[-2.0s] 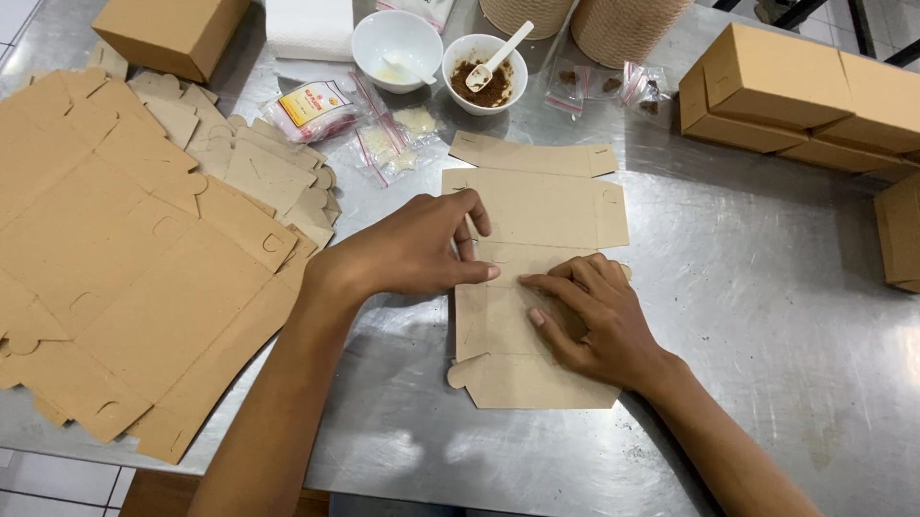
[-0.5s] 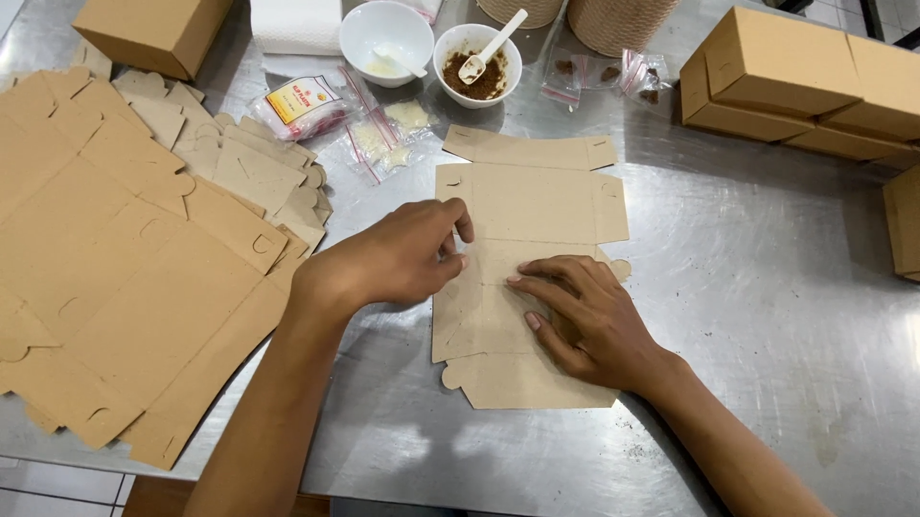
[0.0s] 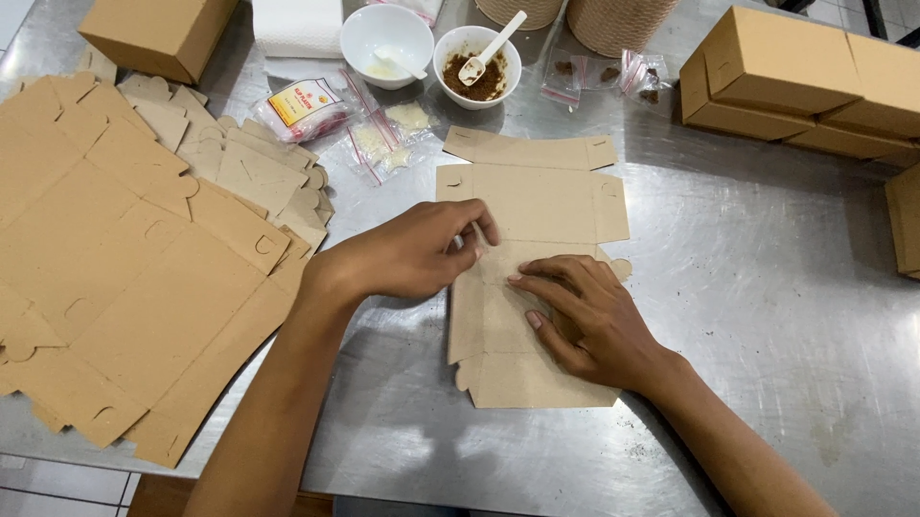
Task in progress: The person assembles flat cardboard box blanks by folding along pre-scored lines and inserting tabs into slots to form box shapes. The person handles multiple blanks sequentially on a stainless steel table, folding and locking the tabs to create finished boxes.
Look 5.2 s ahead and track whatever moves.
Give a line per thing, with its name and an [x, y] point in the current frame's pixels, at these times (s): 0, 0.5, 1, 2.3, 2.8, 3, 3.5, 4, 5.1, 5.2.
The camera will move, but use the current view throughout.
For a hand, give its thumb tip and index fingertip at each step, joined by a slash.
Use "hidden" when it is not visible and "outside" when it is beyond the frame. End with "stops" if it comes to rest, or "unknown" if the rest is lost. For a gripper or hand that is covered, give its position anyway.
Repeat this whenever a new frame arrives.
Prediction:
left hand: [468, 248]/[487, 240] [482, 287]/[506, 248] [480, 294]/[498, 247] [483, 316]/[509, 234] [480, 293]/[505, 234] [483, 330]/[512, 236] [483, 354]/[522, 230] [483, 310]/[507, 232] [481, 307]/[507, 237] [480, 318]/[508, 238]
right hand: [534, 315]/[510, 283] [537, 311]/[519, 269] [535, 311]/[510, 294] [517, 342]/[504, 313] stops

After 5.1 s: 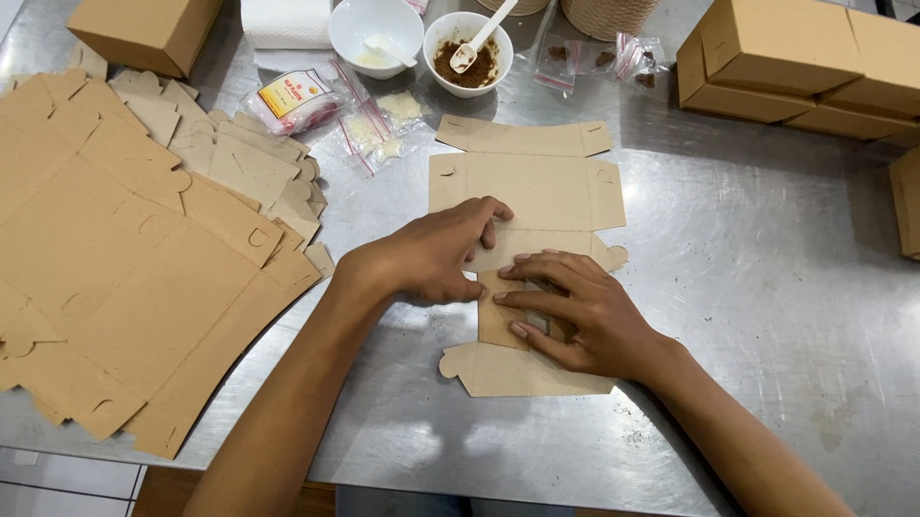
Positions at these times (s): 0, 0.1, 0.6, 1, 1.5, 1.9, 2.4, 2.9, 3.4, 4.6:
left hand: [477, 297]/[503, 226] [476, 308]/[503, 227] [476, 335]/[509, 227] [477, 315]/[506, 226] [475, 279]/[504, 225] [471, 275]/[501, 224] [474, 314]/[507, 227] [479, 341]/[516, 214] [474, 314]/[504, 218] [467, 332]/[501, 264]
right hand: [517, 327]/[499, 302] [518, 326]/[500, 302] [515, 326]/[498, 301] [516, 327]/[499, 302] [517, 327]/[500, 302] [516, 326]/[499, 302] [517, 326]/[499, 301] [516, 326]/[499, 301] [517, 327]/[500, 302] [603, 302]/[554, 278]

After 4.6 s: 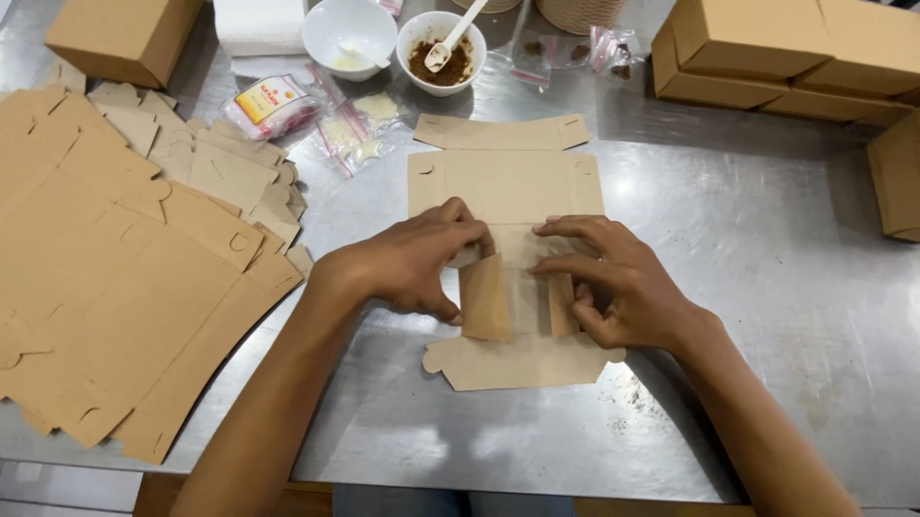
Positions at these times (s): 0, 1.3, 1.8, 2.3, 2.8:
flat brown cardboard box blank: [513, 251] [519, 240] [510, 298] [532, 275] [519, 299]
left hand: [450, 327]/[483, 259] [449, 150]/[438, 124] [495, 222]/[492, 193] [516, 209]/[506, 201] [500, 216]/[494, 196]
right hand: [582, 291]/[533, 270] [631, 210]/[604, 208] [595, 254]/[577, 256] [634, 216]/[601, 223] [638, 230]/[571, 278]

